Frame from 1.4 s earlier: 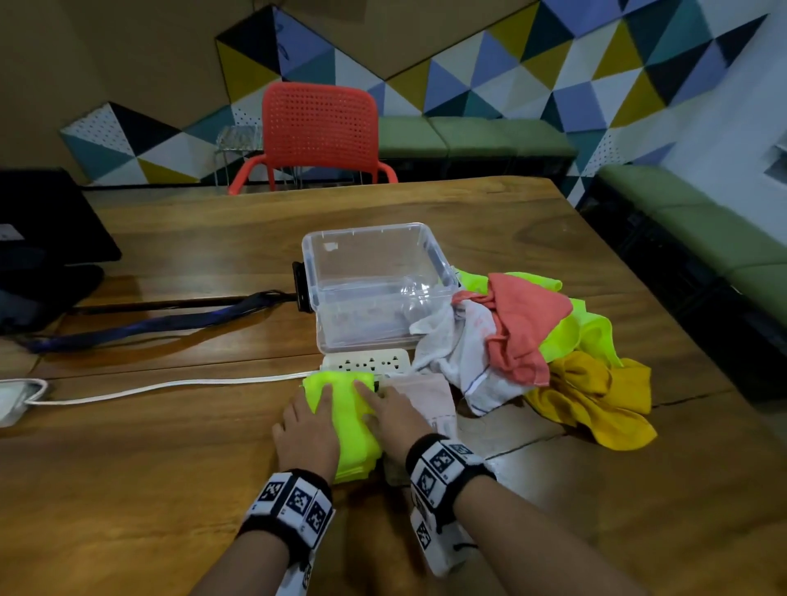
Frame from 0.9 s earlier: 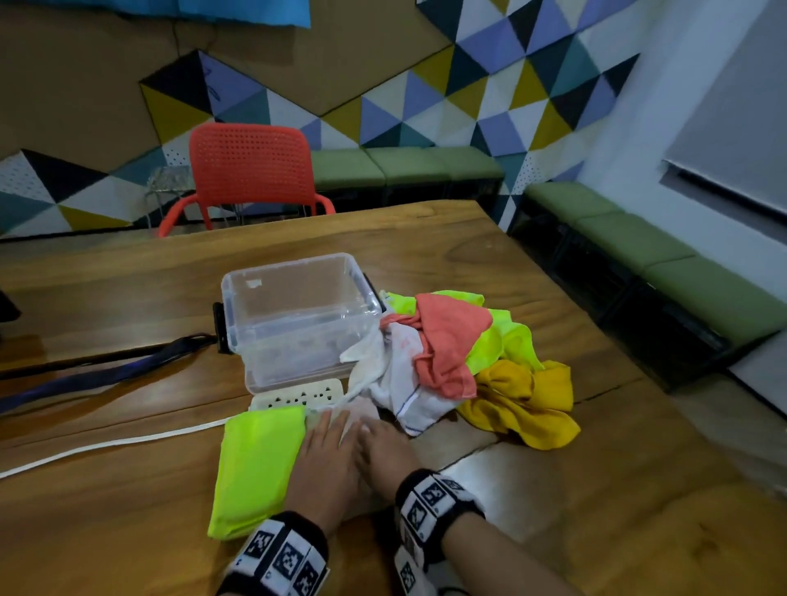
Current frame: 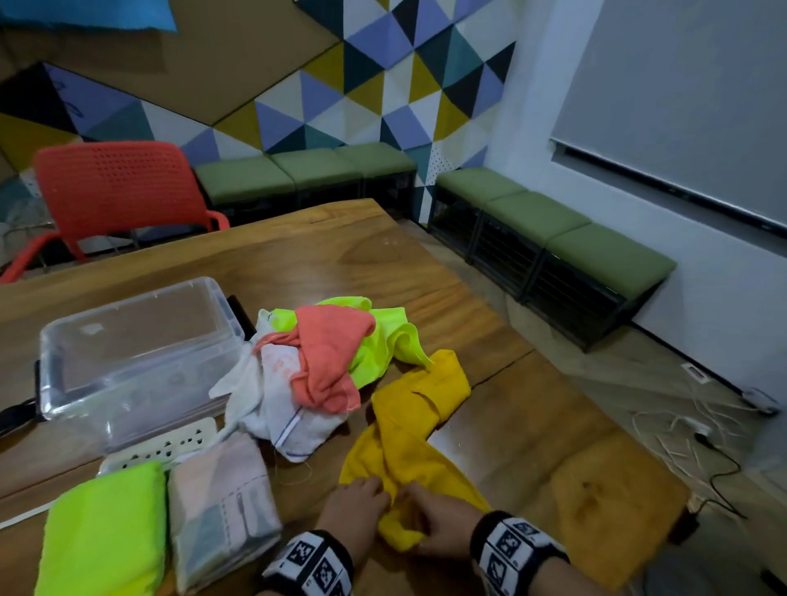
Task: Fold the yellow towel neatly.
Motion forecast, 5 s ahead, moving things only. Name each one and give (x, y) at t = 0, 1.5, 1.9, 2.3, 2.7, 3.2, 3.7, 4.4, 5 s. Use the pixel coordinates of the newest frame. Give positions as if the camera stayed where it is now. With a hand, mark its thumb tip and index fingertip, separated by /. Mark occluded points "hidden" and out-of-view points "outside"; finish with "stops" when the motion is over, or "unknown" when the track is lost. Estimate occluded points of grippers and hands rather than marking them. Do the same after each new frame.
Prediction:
mustard yellow towel: (409, 445) (430, 487) (420, 484) (386, 526) (352, 502) (407, 506) (409, 513) (384, 517) (381, 524)
left hand: (376, 512)/(381, 501) (358, 574)/(349, 552) (295, 475)/(304, 483) (325, 462)/(326, 454) (285, 433)/(288, 423) (347, 444)/(354, 424) (335, 443)/(332, 435) (359, 442)/(368, 433) (365, 451)/(372, 450)
right hand: (402, 539)/(397, 499) (388, 507)/(343, 478) (348, 505)/(335, 467) (334, 481)/(330, 491) (350, 477)/(366, 472) (399, 459)/(395, 455) (445, 479)/(442, 475) (404, 468)/(385, 467) (371, 459)/(372, 466)

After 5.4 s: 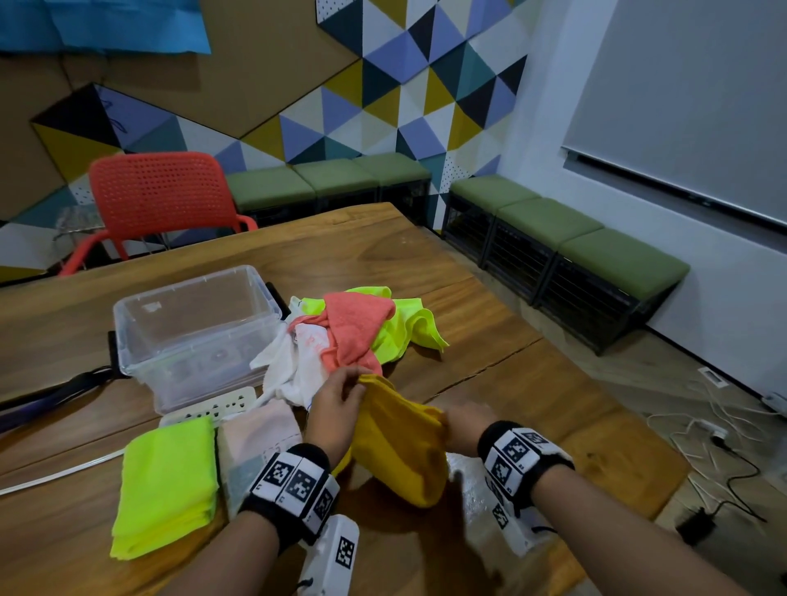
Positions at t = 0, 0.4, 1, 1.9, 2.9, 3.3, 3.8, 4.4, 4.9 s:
mustard yellow towel: (397, 440) (396, 395) (399, 399) (380, 446) (369, 410) (381, 406) (418, 375) (394, 380) (404, 369)
left hand: (362, 381)/(373, 372) (315, 350)/(322, 337) (318, 381)/(327, 366) (374, 394)/(365, 387) (303, 356)/(308, 351) (314, 354)/(324, 345) (314, 329)/(325, 320) (307, 327)/(309, 324) (297, 313)/(302, 302)
right hand: (442, 430)/(446, 439) (459, 364)/(465, 366) (446, 357)/(441, 349) (380, 395)/(380, 390) (454, 420)/(443, 425) (466, 377)/(454, 360) (524, 320)/(514, 298) (485, 347)/(476, 321) (503, 306)/(497, 301)

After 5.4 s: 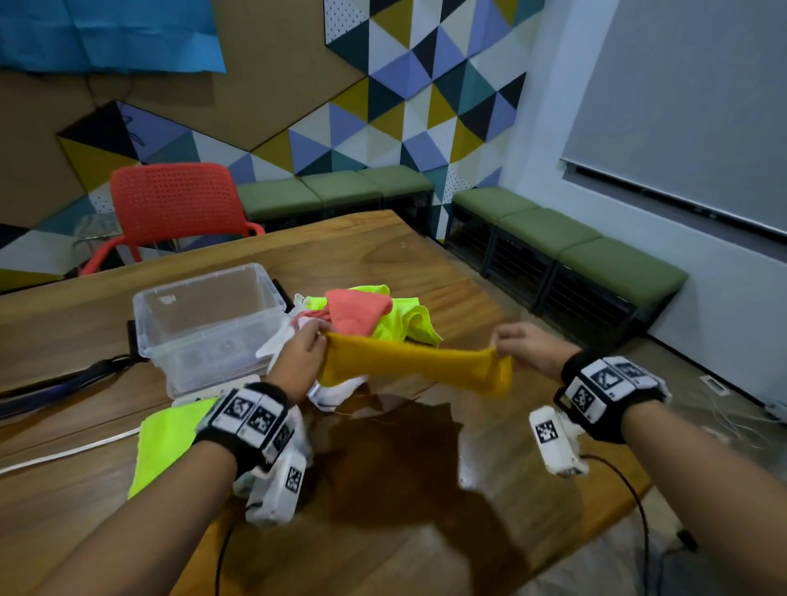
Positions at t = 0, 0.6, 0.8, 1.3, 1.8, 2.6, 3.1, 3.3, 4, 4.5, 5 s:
mustard yellow towel: (416, 362) (412, 472) (407, 479) (408, 458) (405, 454) (387, 437) (408, 435) (408, 438) (397, 432) (421, 443) (406, 418)
left hand: (323, 332)/(336, 331) (325, 438)/(341, 447) (338, 475)/(349, 459) (335, 464)/(341, 418) (357, 444)/(326, 423) (349, 406)/(345, 376) (379, 428)/(378, 399) (382, 431)/(366, 424) (381, 419)/(392, 418) (426, 428)/(416, 422) (406, 409)/(375, 388)
right hand: (491, 347)/(492, 352) (477, 427)/(479, 421) (477, 460)/(469, 439) (466, 451)/(458, 429) (419, 481)/(414, 418) (370, 429)/(383, 410) (396, 439)/(411, 441) (399, 439)/(415, 443) (396, 399)/(382, 416) (433, 423)/(428, 421) (415, 404)/(424, 397)

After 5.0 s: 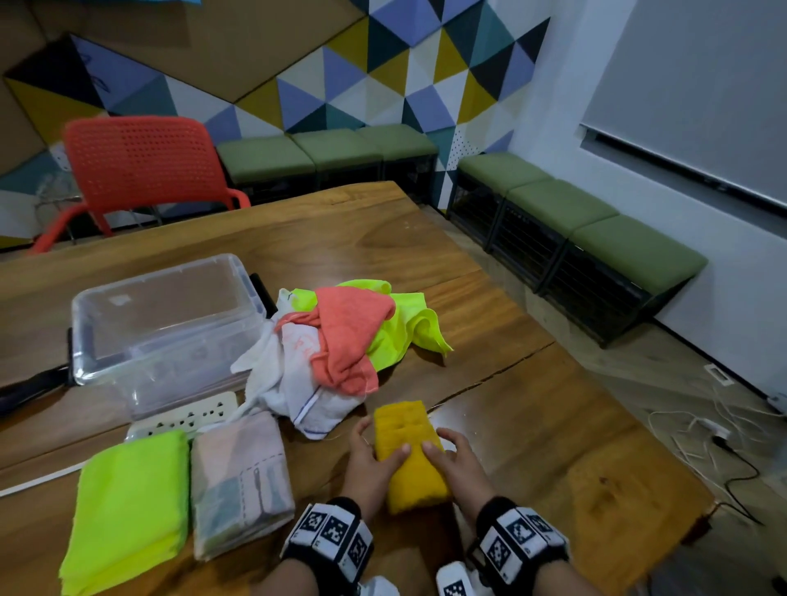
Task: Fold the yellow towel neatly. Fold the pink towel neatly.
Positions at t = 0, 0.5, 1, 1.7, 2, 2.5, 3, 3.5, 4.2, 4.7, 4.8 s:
mustard yellow towel: (409, 455) (325, 459) (226, 477) (217, 464) stops
coral pink towel: (348, 335) (348, 335) (348, 335) (348, 335) (347, 337) (367, 351) (378, 392) (416, 404) (417, 440) (393, 423) (405, 426)
left hand: (410, 448)/(373, 417) (315, 463)/(318, 414) (192, 461)/(204, 431) (196, 446)/(169, 411) (312, 418)/(316, 414) (338, 378)/(336, 374) (429, 446)/(437, 438) (449, 367)/(436, 367) (446, 388)/(441, 361) (285, 346)/(284, 343) (261, 343)/(259, 339)
right hand: (421, 443)/(431, 428) (358, 469)/(337, 435) (260, 464)/(258, 434) (222, 447)/(242, 424) (370, 397)/(360, 392) (420, 385)/(431, 395) (438, 426)/(434, 425) (449, 371)/(445, 374) (443, 380)/(448, 387) (460, 432)/(461, 436) (486, 410)/(491, 421)

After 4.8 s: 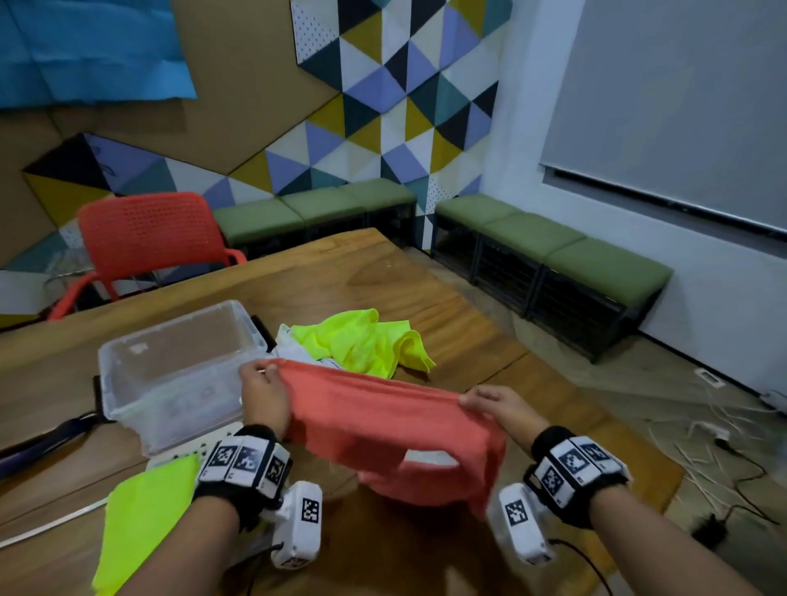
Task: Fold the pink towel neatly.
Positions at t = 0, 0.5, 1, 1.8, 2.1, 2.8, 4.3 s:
coral pink towel: (393, 428) (389, 445) (401, 476) (392, 496) (390, 474) (369, 484) (382, 456)
left hand: (265, 364)/(263, 363) (247, 375)/(246, 373) (347, 405)/(346, 402) (378, 427)/(382, 417) (330, 398)/(342, 380) (332, 380)/(357, 366) (299, 382)/(312, 363)
right hand: (458, 401)/(462, 409) (483, 398)/(487, 406) (420, 422)/(416, 418) (382, 418)/(399, 435) (446, 453)/(460, 447) (417, 477)/(419, 468) (445, 377)/(445, 343)

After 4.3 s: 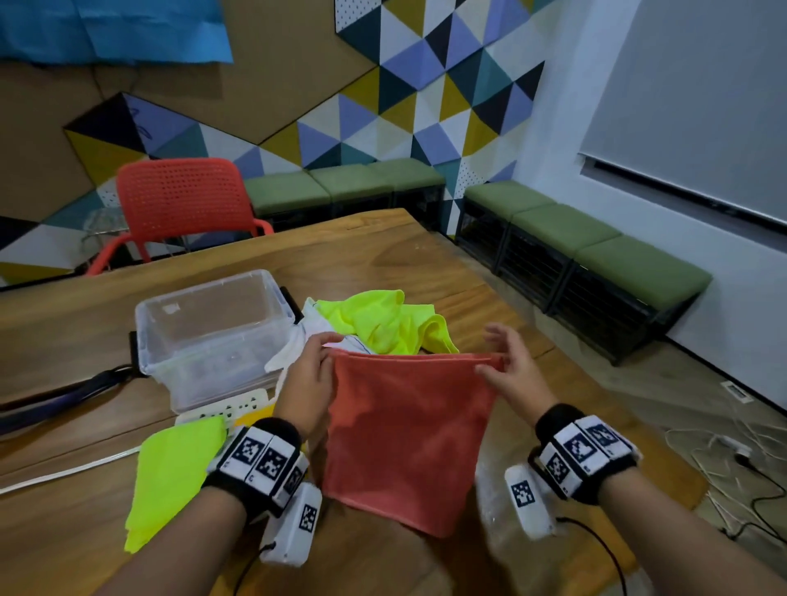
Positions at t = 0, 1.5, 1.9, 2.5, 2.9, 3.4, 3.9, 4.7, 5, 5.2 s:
coral pink towel: (406, 436) (446, 422) (446, 412) (408, 443) (405, 361) (413, 441) (423, 429) (419, 437) stops
left hand: (329, 356)/(343, 338) (397, 420)/(395, 423) (371, 397)/(380, 390) (341, 365)/(349, 356) (334, 323)/(337, 313) (344, 367)/(343, 364) (354, 415)/(359, 404) (403, 426)/(409, 421) (413, 438)/(406, 405) (402, 428)/(383, 417)
right hand: (474, 365)/(477, 331) (454, 314)/(450, 310) (537, 323)/(528, 315) (503, 362)/(502, 358) (513, 334)/(506, 343) (496, 370)/(496, 369) (490, 438)/(487, 429) (436, 433)/(430, 411) (411, 443)/(426, 408) (434, 445)/(449, 407)

